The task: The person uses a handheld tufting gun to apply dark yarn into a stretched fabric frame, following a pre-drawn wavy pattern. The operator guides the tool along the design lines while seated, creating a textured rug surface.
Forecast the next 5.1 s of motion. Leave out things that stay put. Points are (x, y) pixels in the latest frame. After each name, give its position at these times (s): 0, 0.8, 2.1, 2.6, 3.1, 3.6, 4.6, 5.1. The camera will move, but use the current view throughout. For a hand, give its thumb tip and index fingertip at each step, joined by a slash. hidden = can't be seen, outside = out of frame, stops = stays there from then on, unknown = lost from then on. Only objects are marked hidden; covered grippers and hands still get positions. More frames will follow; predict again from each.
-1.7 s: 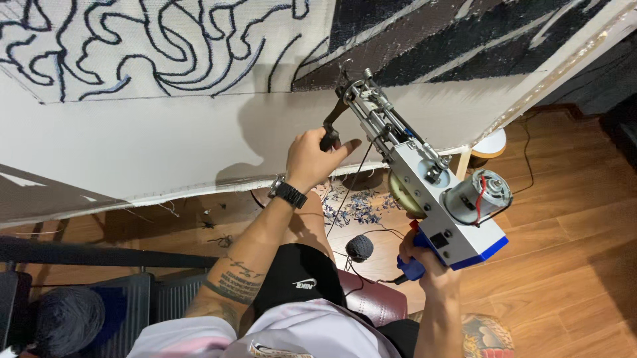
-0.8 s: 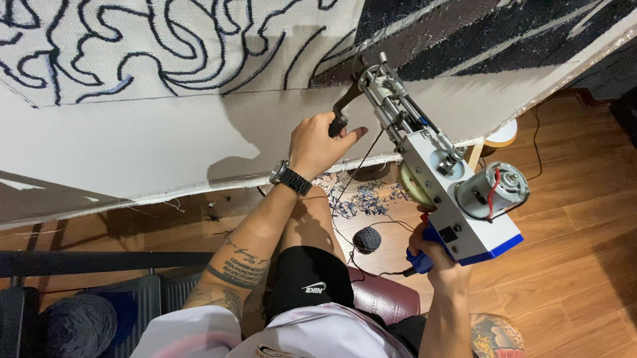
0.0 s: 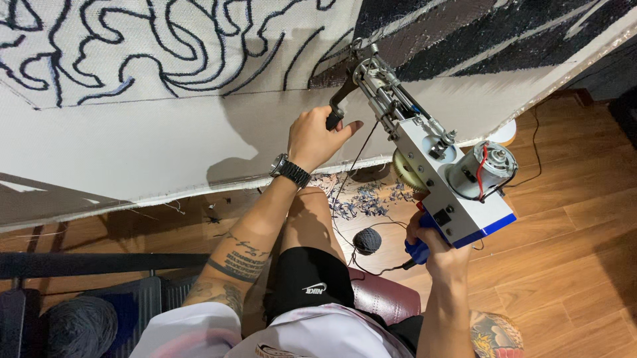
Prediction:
silver and blue tufting gun: (435, 163) (418, 129) (409, 118) (409, 121) (411, 113) (419, 101) (432, 80) (437, 72)
left hand: (357, 124)/(336, 133) (342, 96)/(322, 102) (325, 81)/(313, 68) (323, 80)/(312, 67) (321, 73)/(312, 60) (325, 64)/(314, 48) (326, 38)/(313, 27) (328, 29)/(315, 18)
right hand: (414, 226)/(413, 207) (402, 201)/(403, 205) (395, 178)/(404, 160) (389, 185)/(382, 177) (392, 182)/(386, 166) (397, 173)/(388, 164) (414, 160)/(408, 141) (417, 154)/(415, 137)

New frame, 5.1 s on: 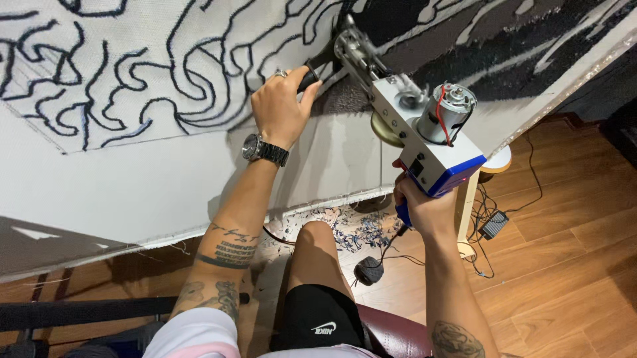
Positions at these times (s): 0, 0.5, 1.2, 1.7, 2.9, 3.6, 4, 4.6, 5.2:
silver and blue tufting gun: (415, 112) (421, 102) (433, 92) (478, 156) (473, 176) (454, 154) (425, 129) (425, 120) (467, 169)
left hand: (318, 82)/(306, 73) (322, 72)/(310, 63) (325, 56)/(312, 44) (398, 138)/(403, 113) (387, 170)/(387, 161) (381, 155)/(377, 147) (372, 126)/(366, 111) (376, 120)/(367, 107) (385, 147)/(393, 138)
right hand: (405, 185)/(401, 169) (411, 182)/(406, 163) (419, 172)/(411, 152) (465, 233)/(456, 205) (467, 250)/(458, 234) (445, 230)/(444, 212) (416, 205)/(413, 185) (410, 197)/(405, 179) (463, 245)/(456, 229)

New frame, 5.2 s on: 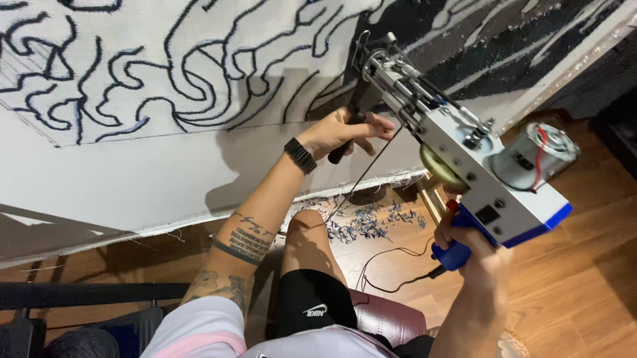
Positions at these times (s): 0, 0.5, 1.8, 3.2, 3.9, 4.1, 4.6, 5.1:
silver and blue tufting gun: (463, 154) (475, 175) (465, 171) (411, 161) (383, 144) (384, 147) (390, 144) (394, 137)
left hand: (382, 132)/(391, 124) (394, 160)/(403, 153) (381, 174)/(379, 166) (358, 145)/(337, 149) (321, 114)/(310, 107) (318, 115)/(309, 108) (318, 112)/(308, 106) (317, 105)/(307, 100)
right hand: (456, 228)/(450, 212) (466, 253)/(459, 219) (463, 252)/(453, 218) (401, 226)/(400, 228) (379, 204)/(394, 181) (375, 208)/(390, 186) (383, 207)/(375, 192) (388, 206)/(380, 190)

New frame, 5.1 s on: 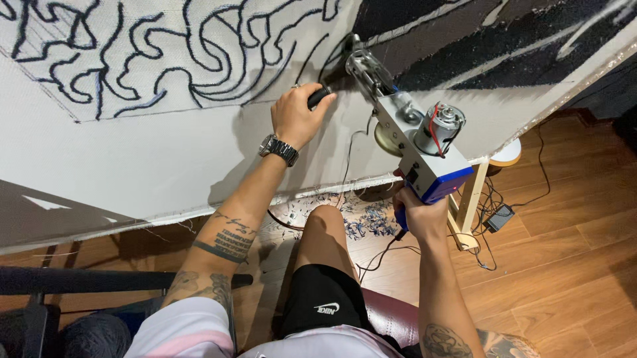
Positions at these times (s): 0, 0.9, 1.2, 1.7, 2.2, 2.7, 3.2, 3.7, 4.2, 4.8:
silver and blue tufting gun: (409, 127) (422, 127) (439, 145) (457, 173) (452, 171) (439, 159) (418, 137) (410, 133) (405, 136) (410, 122)
left hand: (331, 95)/(321, 91) (342, 95)/(329, 91) (383, 140)/(379, 125) (385, 159)/(385, 160) (382, 161)/(382, 165) (379, 158)/(380, 155) (368, 136)/(361, 121) (352, 114)/(341, 115) (342, 106)/(326, 123) (342, 96)/(325, 112)
right hand: (401, 197)/(393, 180) (409, 192)/(407, 175) (427, 216)/(428, 203) (447, 243)/(440, 222) (441, 240)/(438, 225) (432, 226)/(431, 213) (416, 207)/(416, 212) (403, 204)/(398, 191) (398, 201)/(389, 184) (400, 192)/(390, 178)

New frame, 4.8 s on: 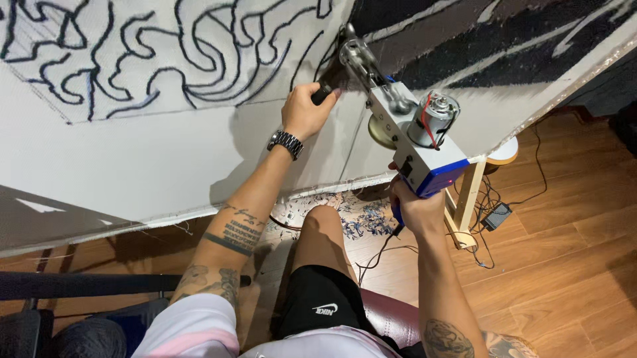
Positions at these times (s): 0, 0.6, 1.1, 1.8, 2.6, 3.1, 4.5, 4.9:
silver and blue tufting gun: (404, 118) (427, 136) (451, 174) (430, 162) (409, 135) (418, 157) (425, 160) (416, 147)
left hand: (336, 93)/(319, 110) (372, 125)/(369, 115) (385, 160)/(383, 158) (376, 161)/(375, 154) (352, 121)/(342, 118) (367, 138)/(364, 133) (367, 144)/(367, 141) (362, 136)/(361, 130)
right hand: (395, 189)/(385, 176) (414, 202)/(417, 193) (440, 246)/(441, 232) (423, 231)/(420, 218) (400, 198)/(397, 192) (406, 223)/(405, 223) (414, 234)/(415, 239) (408, 222)/(407, 228)

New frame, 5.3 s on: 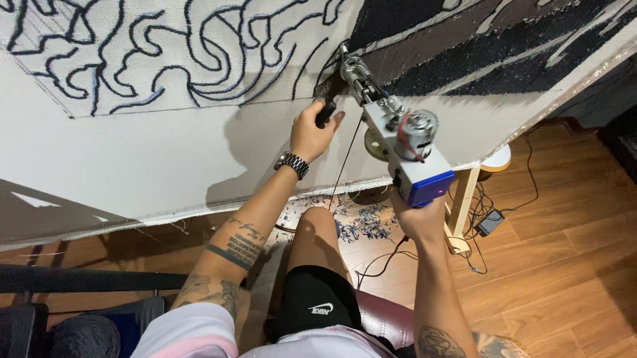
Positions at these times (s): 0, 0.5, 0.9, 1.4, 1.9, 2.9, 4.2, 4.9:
silver and blue tufting gun: (394, 132) (409, 133) (401, 133) (406, 124) (411, 118) (457, 176) (424, 151) (389, 128)
left hand: (341, 114)/(329, 107) (333, 114)/(323, 105) (332, 113)/(321, 107) (332, 105)/(322, 101) (335, 98)/(323, 92) (393, 152)/(396, 156) (374, 148)/(376, 144) (327, 104)/(318, 96)
right hand: (393, 194)/(399, 182) (395, 189)/(389, 176) (395, 197)/(385, 180) (397, 193)/(388, 178) (398, 184)/(389, 173) (445, 249)/(443, 236) (417, 221)/(415, 218) (387, 189)/(397, 170)

